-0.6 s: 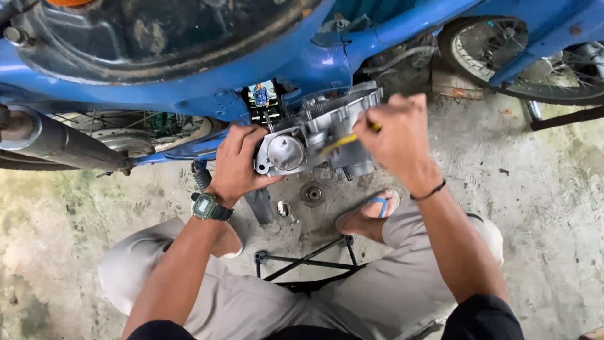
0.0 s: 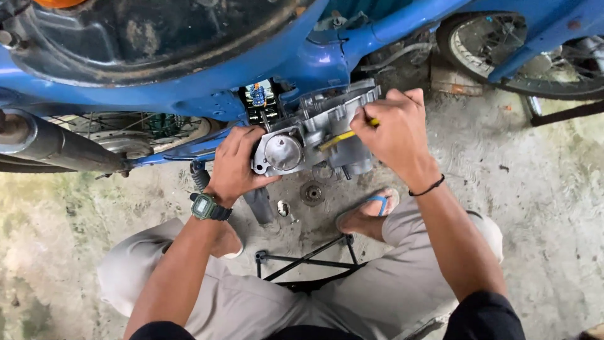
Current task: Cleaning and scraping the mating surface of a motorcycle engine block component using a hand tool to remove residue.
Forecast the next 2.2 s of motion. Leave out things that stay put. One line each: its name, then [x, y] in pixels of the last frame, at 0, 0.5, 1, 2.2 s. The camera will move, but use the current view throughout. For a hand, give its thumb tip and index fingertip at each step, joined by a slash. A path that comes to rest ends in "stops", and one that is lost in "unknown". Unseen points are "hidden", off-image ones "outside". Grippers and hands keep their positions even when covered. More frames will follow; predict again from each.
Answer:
yellow-handled wire brush: [346, 135] [341, 143] [336, 152] [327, 153]
right hand: [359, 113]/[376, 134] [351, 126]/[369, 140] [346, 130]/[360, 144] [333, 126]/[348, 141]

